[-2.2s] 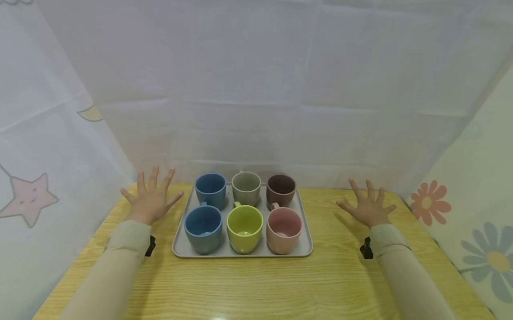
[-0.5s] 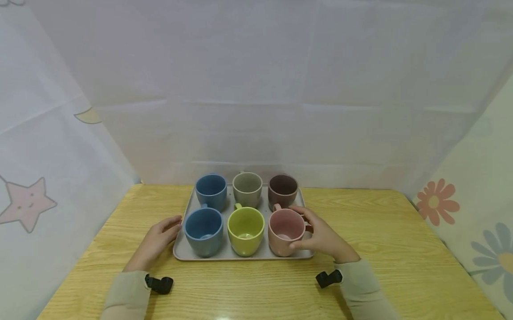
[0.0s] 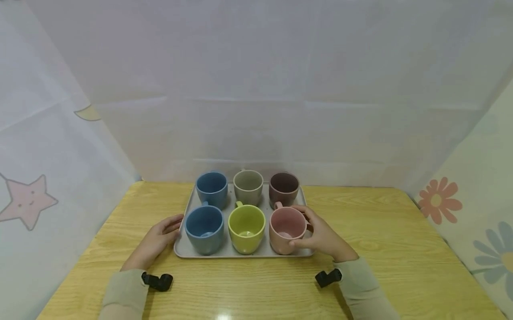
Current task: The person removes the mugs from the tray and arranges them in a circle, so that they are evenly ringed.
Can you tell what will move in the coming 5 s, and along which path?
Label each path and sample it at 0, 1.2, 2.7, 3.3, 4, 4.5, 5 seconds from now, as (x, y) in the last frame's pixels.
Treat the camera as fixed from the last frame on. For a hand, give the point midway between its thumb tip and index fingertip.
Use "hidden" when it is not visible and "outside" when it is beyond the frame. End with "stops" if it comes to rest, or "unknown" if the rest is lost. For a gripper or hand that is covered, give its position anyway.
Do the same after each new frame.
pink mug: (287, 230) (316, 221) (360, 192) (360, 188) stops
right hand: (282, 224) (314, 211) (358, 183) (359, 180) (365, 180) (367, 180) (333, 181)

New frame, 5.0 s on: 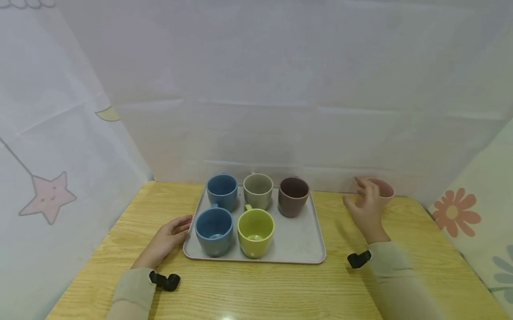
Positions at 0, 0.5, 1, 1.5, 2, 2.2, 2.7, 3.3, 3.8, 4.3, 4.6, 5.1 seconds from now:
dark brown mug: (293, 196) (293, 196) (293, 197) (293, 197) (297, 202) (302, 205) (321, 209) (353, 214) (384, 222) (399, 224) (401, 221) (404, 218)
right hand: (343, 187) (303, 190) (291, 190) (291, 190) (293, 195) (299, 197) (319, 203) (354, 208) (386, 215) (401, 216) (403, 214) (405, 211)

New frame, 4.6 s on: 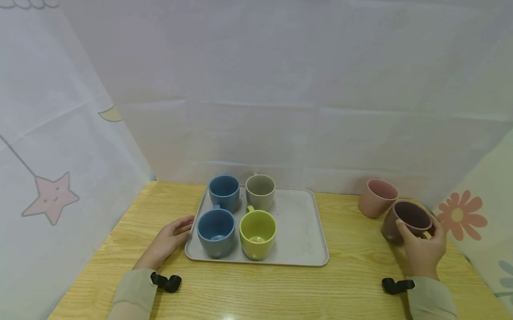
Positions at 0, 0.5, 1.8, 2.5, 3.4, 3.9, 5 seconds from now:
yellow-green mug: (257, 235) (257, 235) (257, 235) (257, 235) (258, 234) (258, 234) (295, 219)
right hand: (408, 216) (409, 213) (380, 199) (288, 213) (256, 228) (255, 228) (292, 208)

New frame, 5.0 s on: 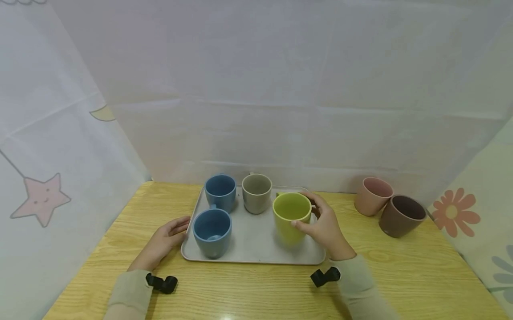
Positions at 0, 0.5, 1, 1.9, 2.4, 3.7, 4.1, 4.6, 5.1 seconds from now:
yellow-green mug: (292, 218) (319, 204) (335, 201) (343, 203) (346, 199) stops
right hand: (289, 207) (316, 194) (333, 193) (341, 195) (343, 194) (331, 188) (282, 204) (230, 226) (210, 227)

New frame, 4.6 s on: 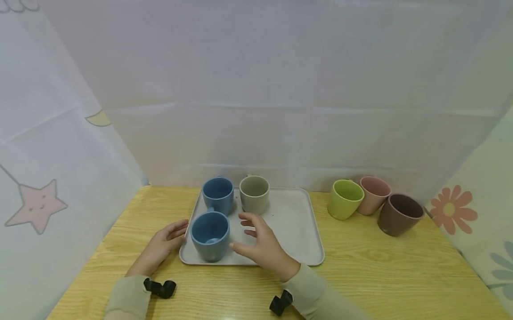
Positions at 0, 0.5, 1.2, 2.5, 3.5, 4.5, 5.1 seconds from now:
blue mug: (211, 236) (211, 235) (211, 235) (279, 233) (336, 232) (345, 227) (346, 225)
right hand: (228, 228) (208, 230) (208, 229) (275, 225) (334, 223) (348, 220) (351, 221)

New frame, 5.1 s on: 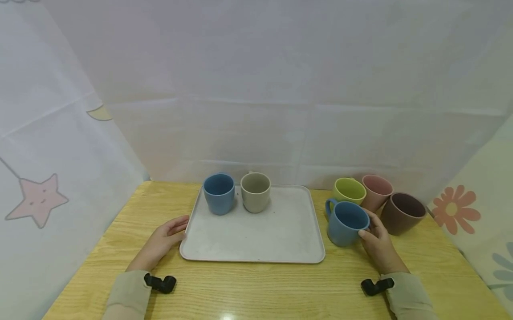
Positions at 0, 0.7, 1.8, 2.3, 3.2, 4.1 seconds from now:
light gray mug: (255, 192) (255, 192) (255, 192) (255, 193) (257, 194) (271, 211)
right hand: (353, 219) (365, 213) (268, 200) (254, 188) (252, 186) (265, 203)

